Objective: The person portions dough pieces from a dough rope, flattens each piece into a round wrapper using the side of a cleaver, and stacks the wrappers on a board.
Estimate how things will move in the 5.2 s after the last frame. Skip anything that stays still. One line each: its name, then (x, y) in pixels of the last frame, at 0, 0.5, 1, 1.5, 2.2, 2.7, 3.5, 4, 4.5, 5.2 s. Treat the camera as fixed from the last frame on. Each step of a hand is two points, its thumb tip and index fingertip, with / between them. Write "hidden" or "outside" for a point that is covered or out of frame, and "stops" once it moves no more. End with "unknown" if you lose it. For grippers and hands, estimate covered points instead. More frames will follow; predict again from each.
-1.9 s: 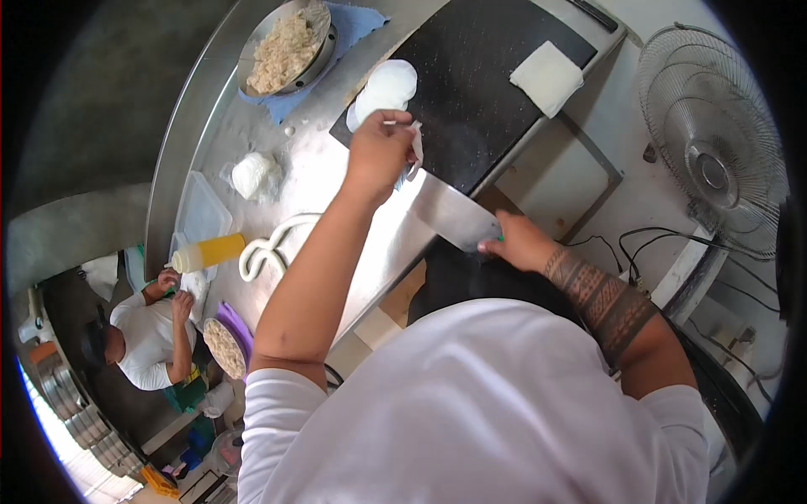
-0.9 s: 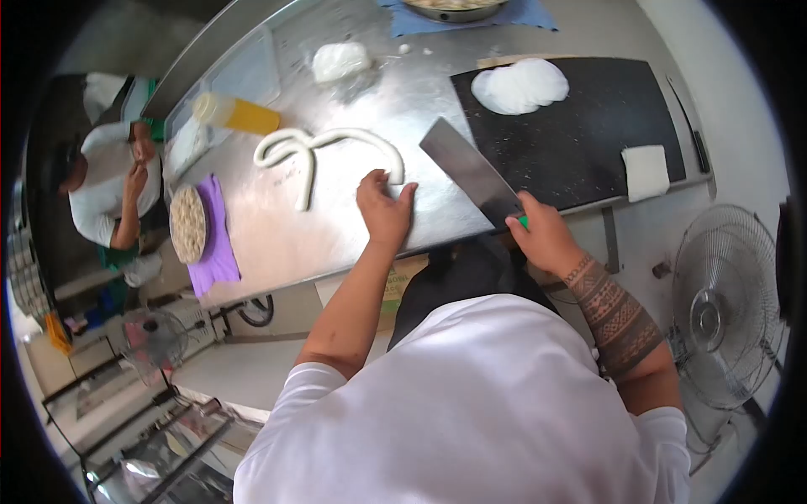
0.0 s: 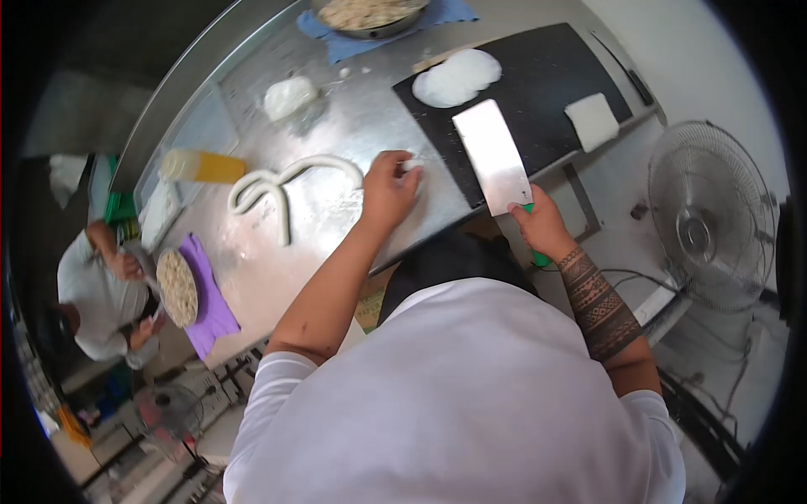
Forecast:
cleaver with green handle: (493, 157) (591, 138) (603, 134) (606, 134) (522, 189) (517, 195) (538, 186) (560, 206) (556, 202) (500, 191)
white dough piece: (411, 165) (448, 165) (479, 166) (508, 168) hidden hidden (498, 162) (496, 164) (490, 166) (497, 163)
left hand: (418, 171)/(411, 158) (535, 179)/(534, 137) (549, 198)/(562, 154) (539, 132)/(525, 93) (531, 180)/(547, 143) (532, 194)/(559, 159) (483, 138)/(493, 133) (483, 138)/(480, 136) (476, 151)/(464, 148) (517, 181)/(544, 151)
right hand: (511, 206)/(515, 194) (599, 189)/(602, 196) (603, 168)/(602, 175) (610, 174)/(618, 169) (535, 219)/(540, 204) (523, 228)/(532, 207) (558, 226)/(568, 219) (562, 247)/(569, 244) (559, 245)/(565, 240) (510, 221)/(518, 206)

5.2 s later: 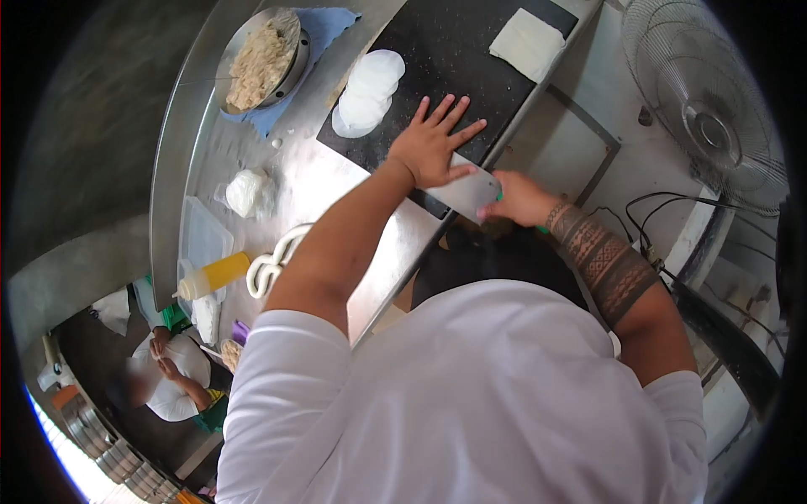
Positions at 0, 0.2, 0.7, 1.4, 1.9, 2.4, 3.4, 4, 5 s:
cleaver with green handle: (459, 188) (477, 193) (470, 141) (466, 175) (474, 126) (474, 121) (486, 158) (505, 176) (515, 164)
white dough piece: (437, 163) (437, 163) (435, 161) (435, 161) (435, 161) (435, 161) (435, 161) (437, 167) (417, 172)
left hand: (472, 169)/(483, 121) (493, 176)/(503, 124) (479, 125)/(485, 77) (471, 165)/(488, 117) (479, 112)/(485, 58) (476, 100)/(475, 54) (499, 128)/(504, 83) (464, 135)/(445, 152) (396, 170)/(385, 160)
right hand: (483, 214)/(490, 190) (498, 222)/(504, 200) (487, 173)/(496, 149) (484, 209)/(495, 181) (495, 158)/(503, 132) (495, 150)/(509, 130) (505, 187)/(507, 167) (543, 207)/(552, 189) (550, 209)/(556, 194)

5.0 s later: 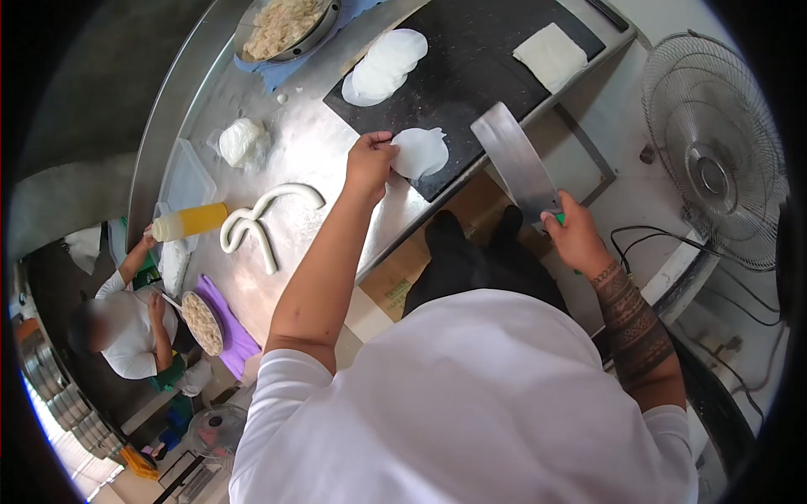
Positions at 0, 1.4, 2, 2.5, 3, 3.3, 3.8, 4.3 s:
cleaver with green handle: (517, 164) (557, 150) (551, 164) (515, 157) (509, 173) (508, 176) (510, 178) (483, 160)
white dough piece: (419, 152) (411, 15) (403, 48) hidden hidden hidden hidden hidden
left hand: (398, 146)/(388, 135) outside (436, 139)/(431, 119) (438, 142)/(434, 124) (433, 139)/(432, 132) (438, 141)/(436, 136) (285, 95)/(279, 95) (331, 197)/(306, 204)
right hand: (543, 214)/(551, 201) (565, 211)/(570, 199) (566, 219)/(568, 212) (531, 209)/(533, 201) (519, 224)/(523, 217) (517, 228)/(521, 221) (520, 229)/(525, 220) (505, 213)/(509, 201)

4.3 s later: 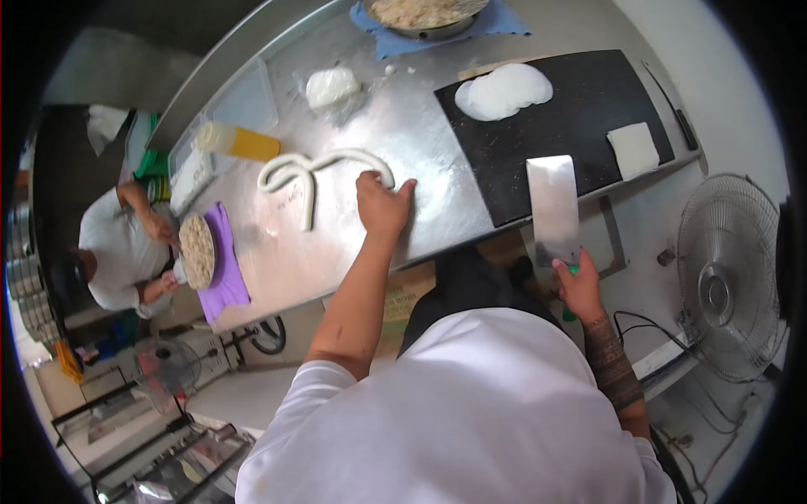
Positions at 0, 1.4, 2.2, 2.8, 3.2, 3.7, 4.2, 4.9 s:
cleaver with green handle: (554, 210) (577, 227) (646, 151) (535, 210) (552, 205) (553, 213) (548, 222) (565, 200)
white dough piece: hidden (532, 195) hidden hidden hidden (556, 177) stops
left hand: (404, 183)/(377, 179) (520, 198)/(523, 191) (579, 227)/(596, 183) (551, 203)/(576, 167) (565, 193)/(585, 157) (566, 212)/(599, 183) (561, 221)/(596, 195) (575, 199)/(606, 172)
right hand: (556, 263)/(560, 254) (569, 267)/(573, 269) (647, 176)/(643, 184) (540, 249)/(547, 228) (560, 236)/(569, 219) (553, 247)/(569, 228) (545, 256)/(559, 238) (562, 231)/(573, 219)

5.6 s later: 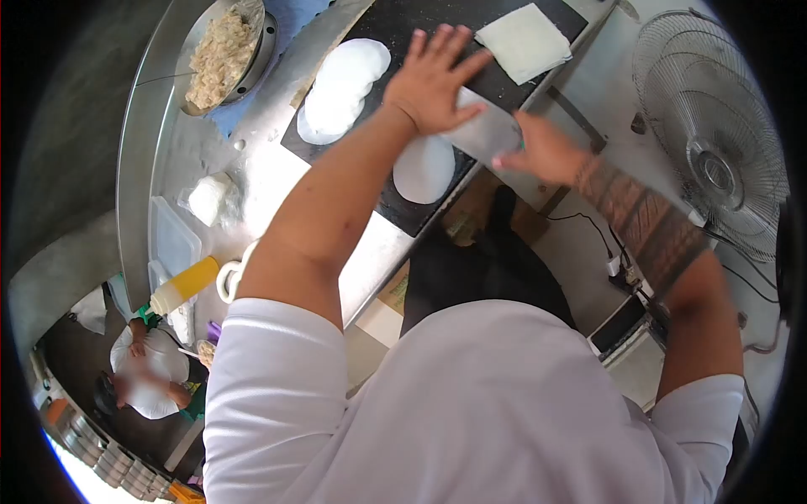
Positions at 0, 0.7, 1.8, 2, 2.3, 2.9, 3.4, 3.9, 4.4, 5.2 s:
cleaver with green handle: (477, 126) (509, 136) (463, 197) (425, 201) (319, 238) (283, 270) (498, 183) (565, 12) (467, 173) (440, 153)
white dough piece: (424, 169) (420, 181) (326, 111) (319, 120) hidden hidden hidden hidden hidden hidden
white dough piece: hidden hidden hidden hidden hidden (277, 278) (419, 198) (418, 194) stops
left hand: (482, 103)/(491, 53) (409, 157)/(397, 150) (339, 131)/(315, 119) (306, 243)/(267, 251) (290, 261)/(279, 264) (282, 275)/(269, 275) (419, 203)/(421, 191) (493, 182)/(472, 121) (444, 135)/(408, 76) (435, 124)/(441, 75)
right hand: (499, 158)/(516, 131) (548, 187)/(559, 160) (500, 248)/(503, 227) (471, 247)/(465, 224) (378, 248)/(366, 233) (336, 262)/(327, 252) (512, 228)/(514, 228) (567, 69)/(563, 86) (501, 215)/(499, 186) (467, 186)/(477, 153)

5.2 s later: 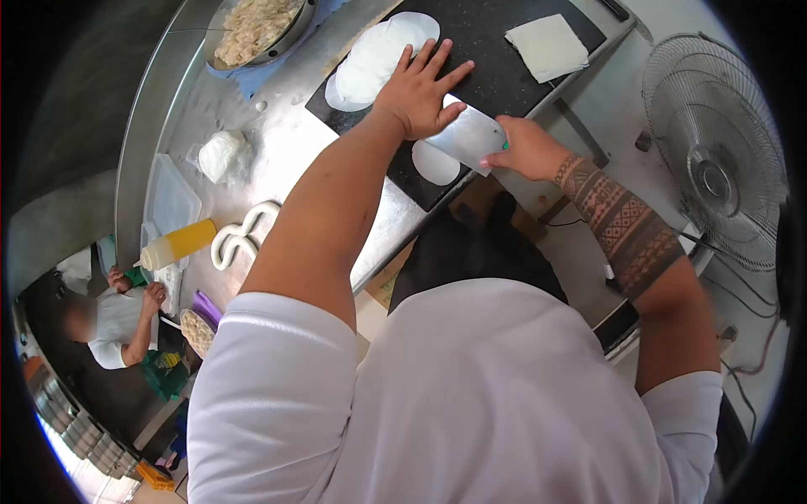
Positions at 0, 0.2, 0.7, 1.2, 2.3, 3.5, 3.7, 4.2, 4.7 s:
cleaver with green handle: (463, 132) (476, 187) (474, 140) (488, 124) (528, 136) (471, 165) (445, 166) (267, 227) (295, 202)
long dough rope: (242, 233) (242, 233) (242, 233) (242, 233) (242, 233) (242, 233) (242, 233) (230, 244) (230, 245)
white dough piece: (436, 161) (436, 161) (436, 161) (436, 161) (431, 151) (364, 78) (364, 78) hidden hidden
left hand: (461, 105)/(474, 61) (486, 171)/(504, 125) (479, 114)/(502, 74) (495, 103)/(521, 61) (433, 131)/(428, 124) (355, 87)/(344, 77) (302, 205)/(284, 203) (284, 229)/(273, 231) (285, 233)/(273, 229)
right hand: (485, 166)/(496, 139) (493, 219)/(504, 191) (487, 172)/(503, 149) (502, 160)/(514, 136) (554, 189)/(561, 170) (499, 214)/(508, 199) (478, 211)/(482, 195) (313, 205)/(307, 200) (355, 216)/(347, 194)

